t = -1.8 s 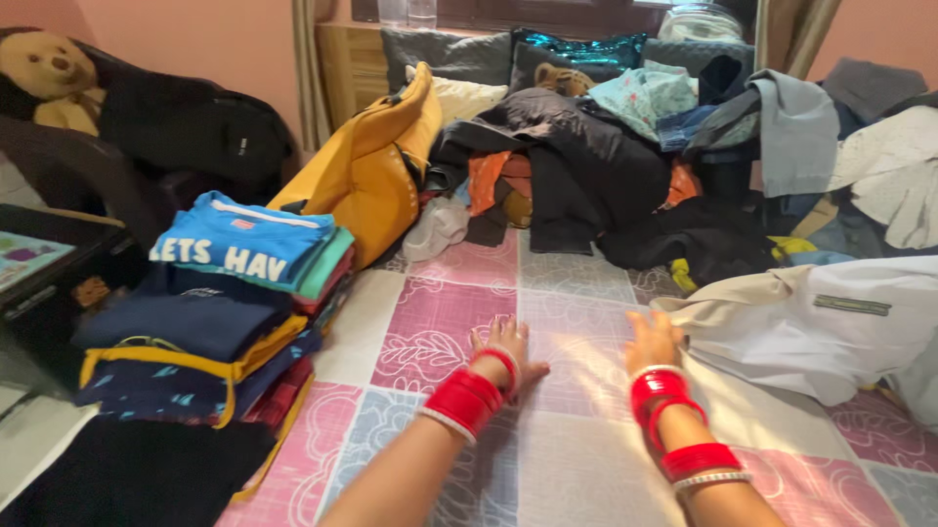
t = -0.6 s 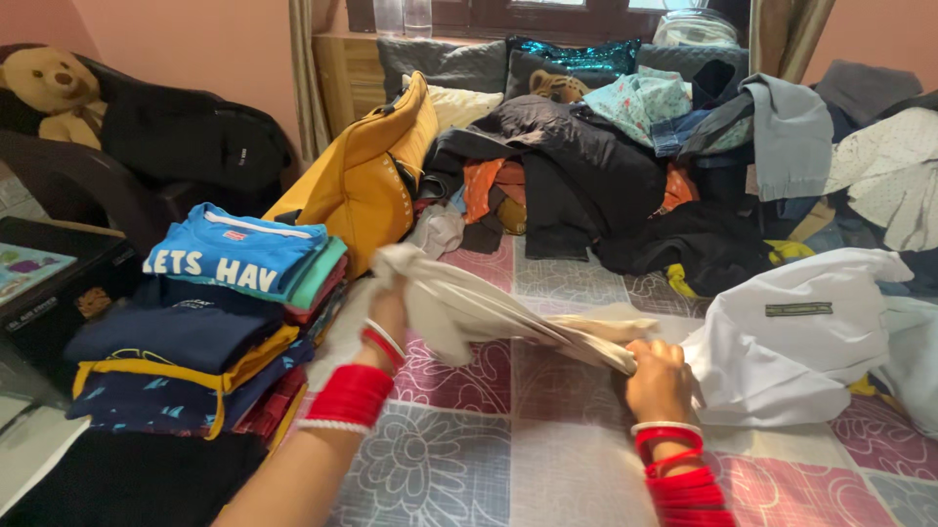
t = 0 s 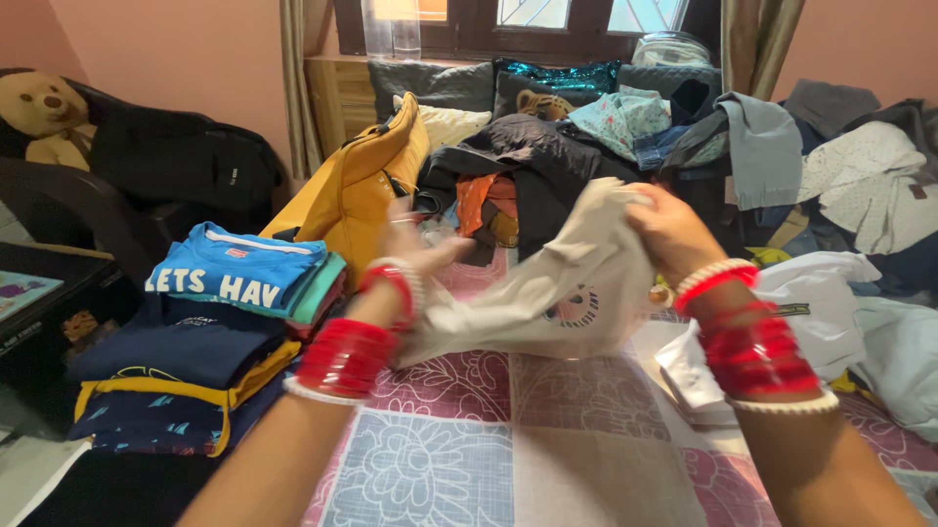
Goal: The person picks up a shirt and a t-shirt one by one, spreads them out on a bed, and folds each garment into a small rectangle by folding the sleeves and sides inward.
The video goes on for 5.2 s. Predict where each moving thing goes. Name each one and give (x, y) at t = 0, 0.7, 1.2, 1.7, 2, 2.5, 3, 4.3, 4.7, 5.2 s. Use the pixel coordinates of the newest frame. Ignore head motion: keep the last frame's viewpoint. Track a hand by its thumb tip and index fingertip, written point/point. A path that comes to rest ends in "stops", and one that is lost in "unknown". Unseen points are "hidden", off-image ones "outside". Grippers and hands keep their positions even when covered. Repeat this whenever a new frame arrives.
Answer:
beige printed t-shirt: (550, 285) (523, 247) (576, 244) (620, 291) (553, 402) (488, 412) (505, 379) (506, 380) (511, 377) (520, 431)
left hand: (461, 246)/(410, 205) (489, 143)/(464, 141) (449, 128)/(427, 134) (512, 204)/(502, 211) (452, 273)/(453, 270) (424, 289)/(418, 283) (401, 288)/(388, 283) (471, 497)/(472, 413) (377, 464)/(412, 431) outside/(406, 526)
right hand: (625, 212)/(607, 197) (641, 249)/(633, 244) (775, 208)/(761, 202) (599, 342)/(577, 315) (385, 457)/(380, 433) (569, 345)/(565, 327) (608, 315)/(610, 310) (635, 419)/(650, 372) (641, 408)/(653, 361) (722, 483)/(718, 451)

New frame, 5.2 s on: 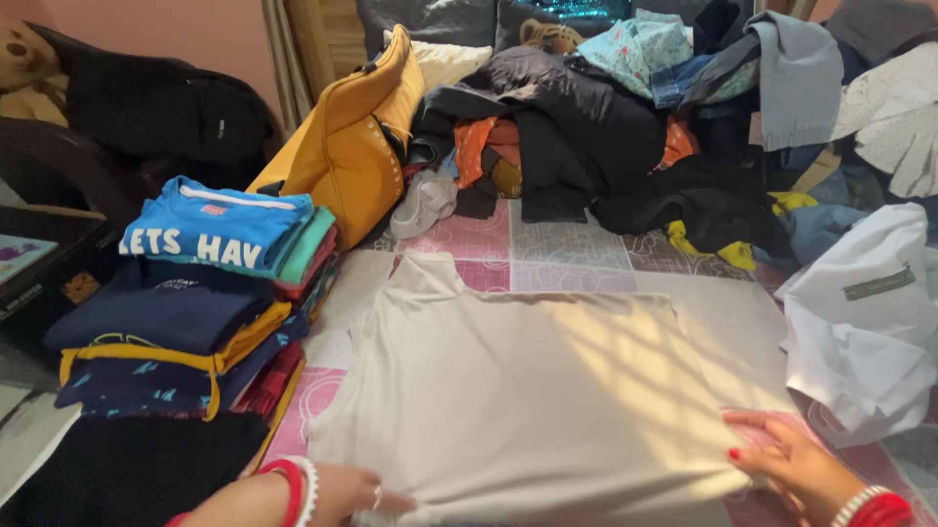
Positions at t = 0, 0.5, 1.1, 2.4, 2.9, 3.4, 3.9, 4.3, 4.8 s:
beige printed t-shirt: (528, 398) (513, 403) (515, 352) (519, 351) (528, 354) (520, 348) (518, 351) (515, 363) (510, 356)
left hand: (346, 507)/(411, 492) (398, 298)/(361, 300) (397, 252)/(387, 246) (428, 291)/(403, 263) (425, 312)/(398, 281) (511, 441)/(502, 361) (404, 445)/(417, 413) (352, 521)/(387, 472) (369, 415)/(353, 354)
right hand: (740, 448)/(737, 415) (631, 310)/(648, 285) (638, 269)/(644, 259) (612, 295)/(643, 277) (638, 345)/(661, 316) (571, 445)/(554, 409) (709, 437)/(683, 404) (737, 461)/(703, 426) (682, 438)/(657, 403)

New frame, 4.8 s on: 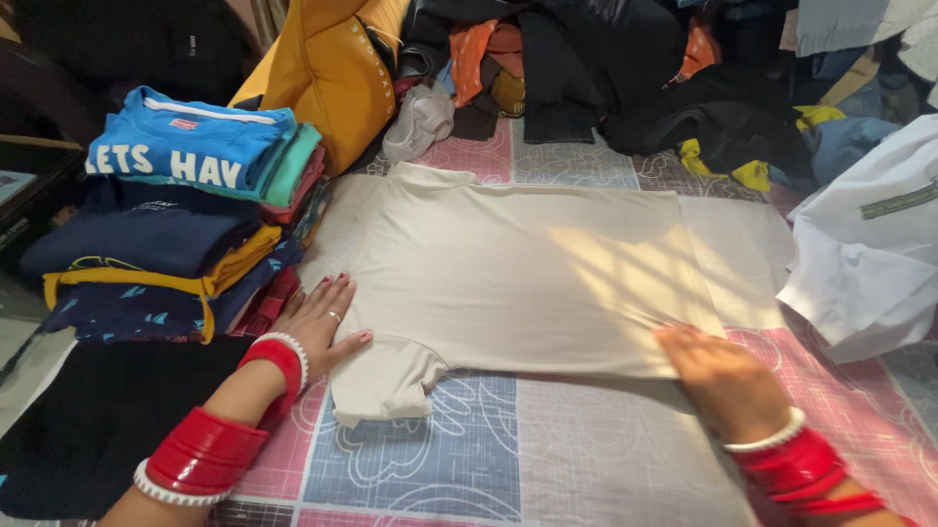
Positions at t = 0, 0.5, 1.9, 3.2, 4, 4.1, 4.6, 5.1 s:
beige printed t-shirt: (513, 281) (512, 283) (509, 285) (532, 286) (524, 284) (525, 270) (528, 257) (527, 253)
left hand: (369, 340)/(350, 281) (452, 275)/(435, 235) (427, 219)/(414, 186) (420, 247)/(396, 213) (349, 354)/(361, 329) (358, 302)/(364, 288) (388, 247)/(379, 258) (379, 246)/(365, 240)
right hand: (689, 361)/(665, 327) (566, 291)/(561, 262) (519, 221)/(533, 200) (638, 286)/(665, 253) (740, 383)/(703, 357) (734, 355)/(712, 338) (699, 279)/(702, 277) (687, 279)/(707, 269)

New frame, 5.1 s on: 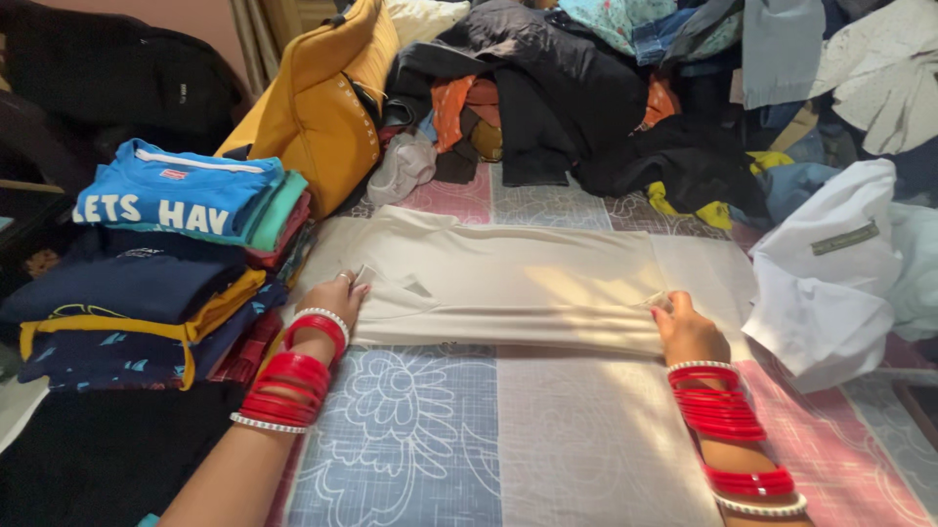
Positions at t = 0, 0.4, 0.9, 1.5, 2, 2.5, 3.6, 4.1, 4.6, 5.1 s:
beige printed t-shirt: (506, 288) (507, 289) (506, 290) (531, 339) (541, 332) (531, 325) (543, 343) (548, 346) (555, 348) (555, 350)
left hand: (365, 285)/(351, 279) (428, 342)/(420, 294) (353, 332)/(378, 306) (411, 371)/(428, 340) (444, 361)/(440, 340) (503, 380)/(521, 352) (348, 370)/(342, 354) (429, 356)/(417, 327) (425, 316)/(424, 291) (414, 432)/(427, 351)
right hand: (655, 309)/(673, 299) (563, 349)/(566, 302) (662, 336)/(633, 309) (698, 397)/(660, 344) (678, 352)/(674, 345) (550, 386)/(537, 359) (486, 387)/(469, 373) (456, 426)/(427, 400) (447, 436)/(418, 404) (450, 441)/(432, 410)

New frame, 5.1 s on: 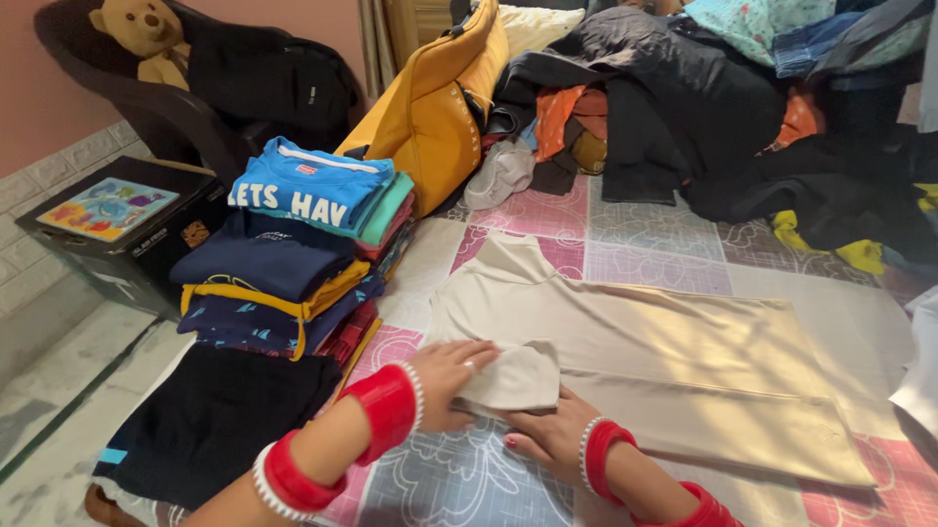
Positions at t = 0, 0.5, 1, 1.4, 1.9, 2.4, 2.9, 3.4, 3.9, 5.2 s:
beige printed t-shirt: (630, 369) (620, 370) (634, 364) (617, 358) (607, 356) (600, 343) (604, 342) (593, 350) (583, 357) (585, 373)
left hand: (475, 426)/(496, 349) (508, 409)/(503, 338) (522, 418)/(513, 347) (469, 348)/(449, 301) (491, 313)/(483, 277) (532, 305)/(531, 272) (501, 263)/(487, 229) (500, 257)/(472, 222) (485, 258)/(460, 246) (437, 334)/(445, 327)
right hand: (509, 442)/(494, 407) (561, 326)/(563, 333) (540, 325)/(552, 330) (550, 318)/(553, 317) (589, 331)/(577, 312) (567, 326)/(554, 310) (560, 326)/(556, 299) (726, 311)/(740, 284) (700, 311)/(687, 282) (782, 399)/(779, 380)

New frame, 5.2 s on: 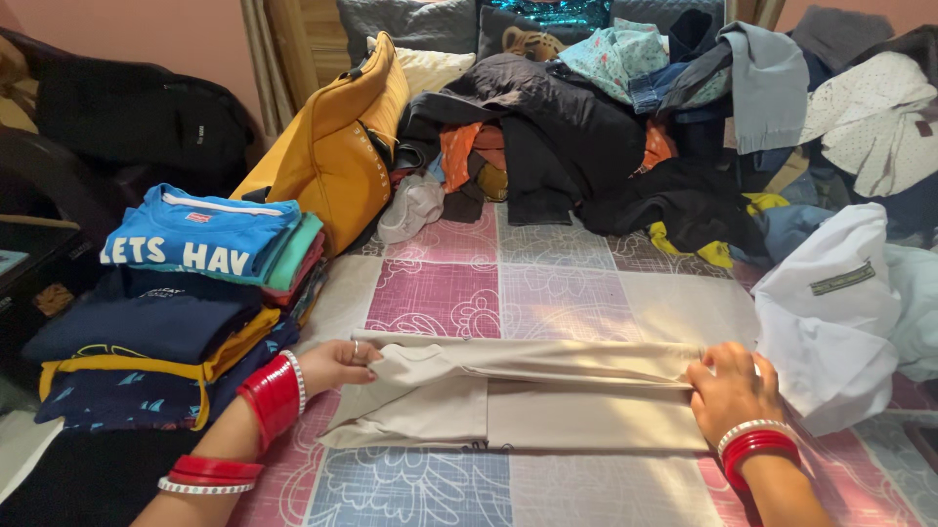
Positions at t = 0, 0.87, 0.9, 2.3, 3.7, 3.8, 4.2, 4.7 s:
beige printed t-shirt: (528, 395) (535, 394) (543, 394) (558, 396) stops
left hand: (375, 378)/(383, 370) (530, 415)/(547, 364) (535, 419)/(551, 366) (378, 338)/(391, 325) (395, 341)/(381, 339) (394, 340)/(381, 338) (414, 338)/(414, 325) (337, 417)/(339, 363)
right hand: (694, 390)/(690, 373) (616, 358)/(618, 332) (597, 364)/(595, 338) (429, 353)/(443, 336) (485, 347)/(501, 328) (486, 347)/(503, 325) (461, 360)/(459, 333) (433, 385)/(435, 347)

